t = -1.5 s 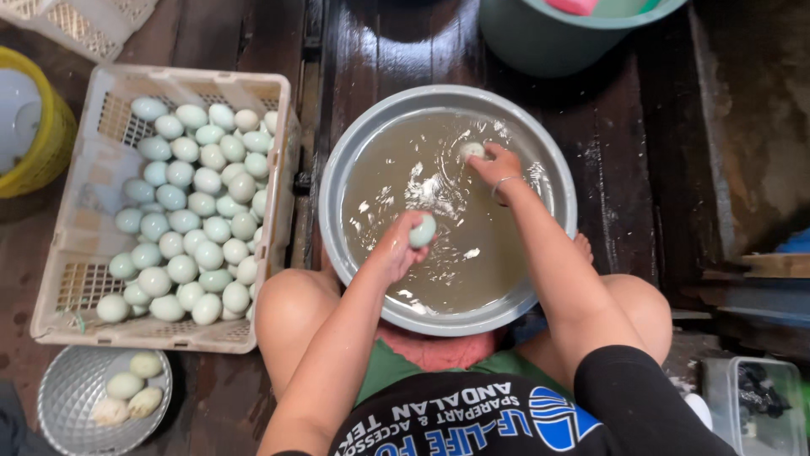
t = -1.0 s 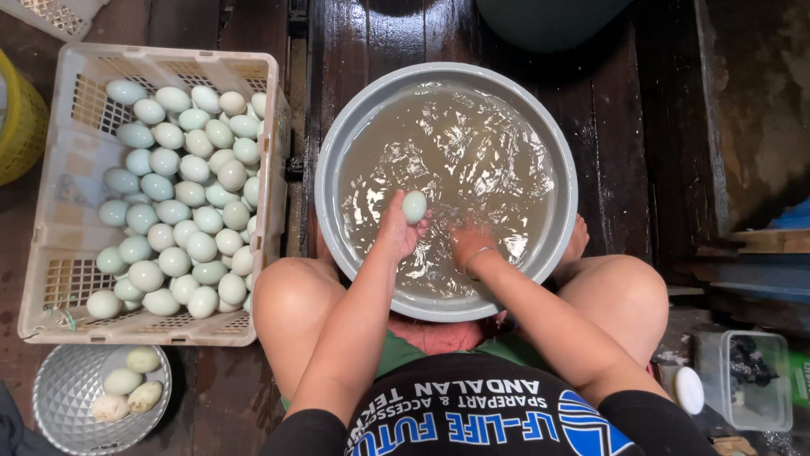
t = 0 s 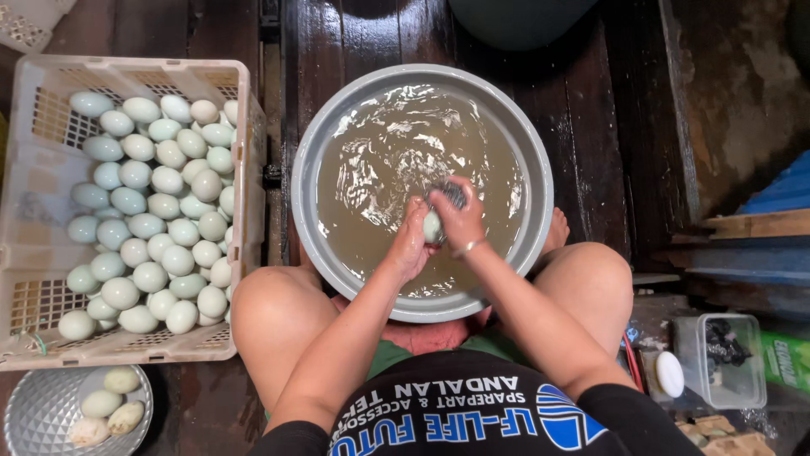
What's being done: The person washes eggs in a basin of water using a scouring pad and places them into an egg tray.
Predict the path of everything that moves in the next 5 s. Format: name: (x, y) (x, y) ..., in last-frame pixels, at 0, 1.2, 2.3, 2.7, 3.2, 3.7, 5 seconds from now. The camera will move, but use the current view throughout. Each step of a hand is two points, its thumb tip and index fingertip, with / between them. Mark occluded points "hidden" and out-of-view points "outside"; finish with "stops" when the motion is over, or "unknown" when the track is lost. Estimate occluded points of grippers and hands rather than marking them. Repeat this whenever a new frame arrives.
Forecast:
pale blue-green duck egg: (432, 227) hidden (434, 230) (427, 229) (399, 225) (403, 226) (420, 210)
steel wool scouring pad: (452, 196) (435, 213) (452, 198) (450, 208) (442, 204) (435, 201) (454, 200)
left hand: (422, 201)/(431, 201) (414, 205)/(429, 213) (422, 204)/(435, 210) (417, 200)/(429, 210) (393, 205)/(402, 211) (405, 207)/(416, 214) (407, 190)/(416, 198)
right hand: (429, 198)/(444, 181) (425, 211)/(442, 193) (446, 197)/(463, 183) (436, 207)/(456, 187) (425, 223)/(432, 200) (421, 205)/(432, 188) (438, 213)/(457, 187)

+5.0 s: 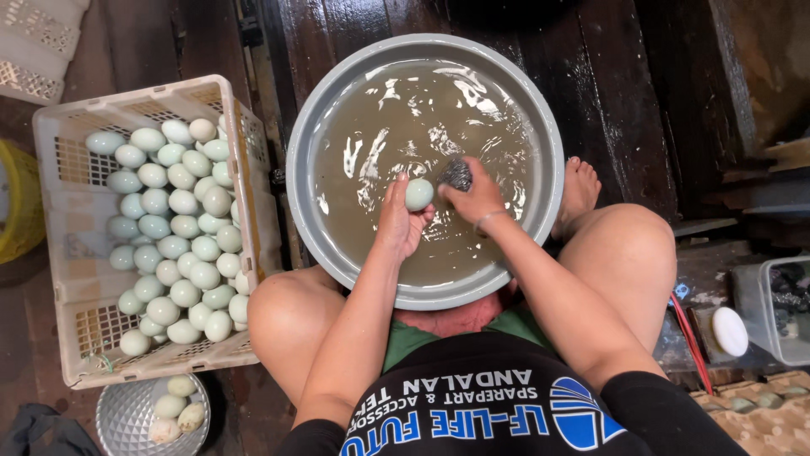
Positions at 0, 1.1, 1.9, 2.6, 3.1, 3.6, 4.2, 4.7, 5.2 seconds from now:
pale blue-green duck egg: (419, 194) (432, 220) (421, 196) (433, 204) (428, 205) (438, 207) (434, 211) (422, 201) (428, 209)
steel wool scouring pad: (456, 176) (442, 175) (452, 171) (450, 168) (461, 183) (462, 172) (447, 179) (444, 185) (434, 191)
left hand: (401, 175)/(413, 182) (431, 191)/(441, 187) (404, 178)/(431, 190) (420, 185)/(439, 191) (435, 188)/(433, 190) (427, 184)/(445, 194) (424, 187)/(437, 188) (408, 187)/(426, 190) (404, 188)/(433, 198)
right hand: (440, 193)/(457, 162) (421, 197)/(439, 160) (435, 183)/(456, 157) (433, 178)/(456, 155) (449, 197)/(464, 169) (447, 175)/(464, 159) (427, 188)/(453, 162) (430, 190)/(452, 166) (422, 196)/(444, 170)

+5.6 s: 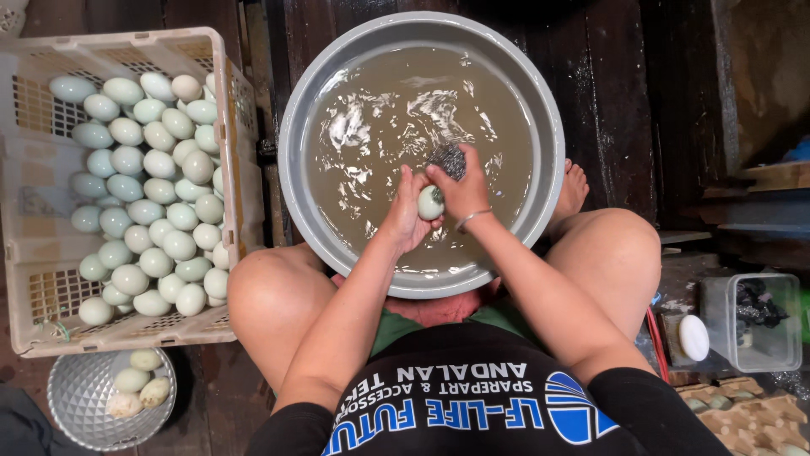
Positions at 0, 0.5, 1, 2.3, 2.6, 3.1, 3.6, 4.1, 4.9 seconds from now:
pale blue-green duck egg: (430, 203) (417, 191) hidden hidden hidden (419, 195) (85, 61) (70, 107) (62, 116)
steel wool scouring pad: (448, 163) (437, 172) (434, 177) (438, 176) (437, 174) (455, 168) (450, 169) (457, 176) hidden
left hand: (402, 163)/(436, 179) (402, 169)/(426, 171) (399, 163)/(421, 174) (433, 206)/(419, 167) (433, 202)/(431, 179) (420, 209)/(413, 185) (141, 70)/(89, 52) (94, 112)/(44, 105) (404, 263)/(400, 245)
right hand: (427, 170)/(452, 147) (428, 171)/(453, 149) (419, 179)/(445, 156) (426, 170)/(442, 156) (429, 169)/(453, 155) (439, 178)/(459, 155) (435, 180)/(457, 152) (443, 187)/(461, 161) (439, 205)/(448, 181)

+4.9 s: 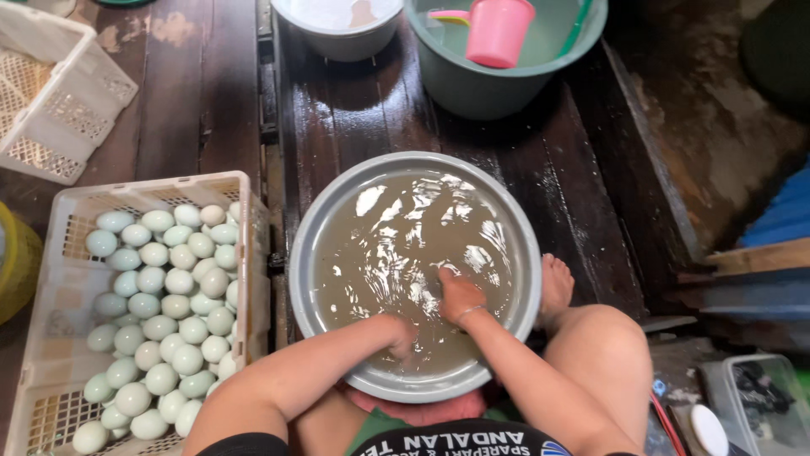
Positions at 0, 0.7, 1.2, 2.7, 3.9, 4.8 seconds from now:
steel wool scouring pad: hidden hidden (434, 287) (446, 265) (447, 269) (447, 272)
left hand: (408, 365)/(403, 346) (413, 326)/(417, 324) (410, 285)/(427, 291) (421, 288)/(432, 291) (418, 287)/(430, 288) (430, 294)/(438, 284)
right hand: (438, 306)/(444, 283) (438, 314)/(444, 292) (416, 291)/(434, 270) (434, 275)/(455, 253) (429, 275)/(450, 258) (429, 282)/(455, 257)

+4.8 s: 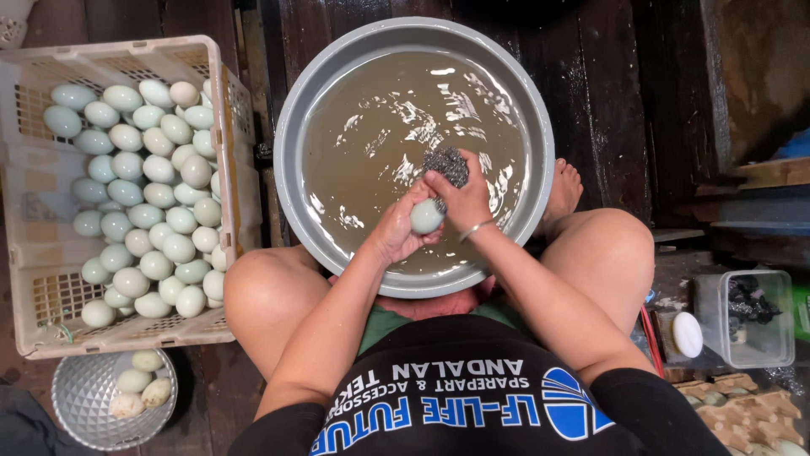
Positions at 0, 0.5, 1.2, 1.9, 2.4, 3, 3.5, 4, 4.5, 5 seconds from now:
steel wool scouring pad: (445, 168) (451, 160) (424, 189) (427, 179) (438, 170) (448, 171) (440, 177) (451, 170) (420, 192) (446, 166)
pale blue-green duck egg: (427, 217) (420, 208) (419, 213) (418, 217) (424, 219) (421, 214) (419, 214) (414, 194) (422, 203) (429, 211)
left hand: (425, 192)/(435, 182) (414, 183)/(429, 191) (410, 183)/(422, 190) (413, 191)/(424, 197) (424, 197)/(430, 196) (424, 193)/(429, 195) (423, 189)/(429, 192) (404, 174)/(419, 177) (409, 184)/(421, 190) (409, 182)/(428, 190)
right hand: (424, 179)/(455, 152) (441, 178)/(462, 145) (416, 185)/(443, 159) (412, 190)/(435, 156) (423, 177)/(451, 150) (429, 178)/(463, 155) (424, 184)/(457, 157) (436, 186)/(451, 156) (410, 188)/(437, 160) (426, 174)/(452, 147)

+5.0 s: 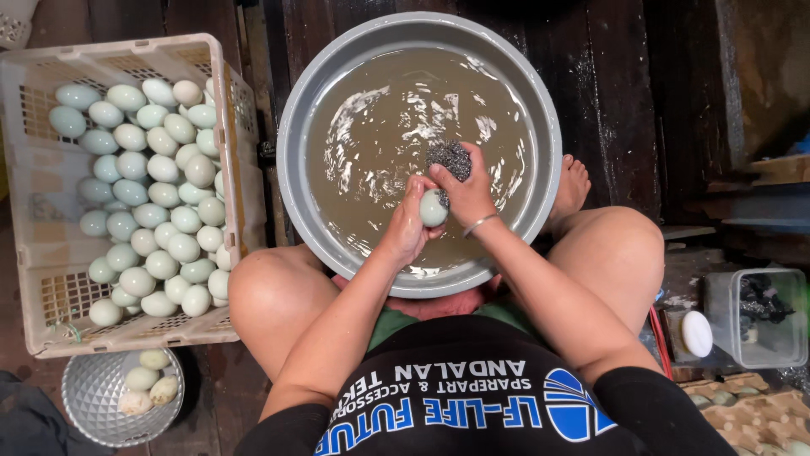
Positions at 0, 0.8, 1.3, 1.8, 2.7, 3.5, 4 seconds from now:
steel wool scouring pad: (449, 162) (429, 176) (460, 159) (438, 184) (433, 183) (452, 167) (432, 186)
pale blue-green duck egg: (433, 208) (418, 210) (420, 192) (419, 203) (420, 212) (413, 190) hidden
left hand: (412, 178)/(431, 186) (399, 176)/(428, 193) (404, 169)/(414, 178) (413, 178)/(418, 181) (409, 174)/(429, 191) (399, 168)/(419, 175) (403, 182)/(423, 186)
right hand: (430, 171)/(456, 143) (411, 188)/(439, 152) (443, 170)/(461, 148) (421, 184)/(448, 160) (422, 194)/(437, 164) (435, 170)/(455, 150) (417, 186)/(441, 161)

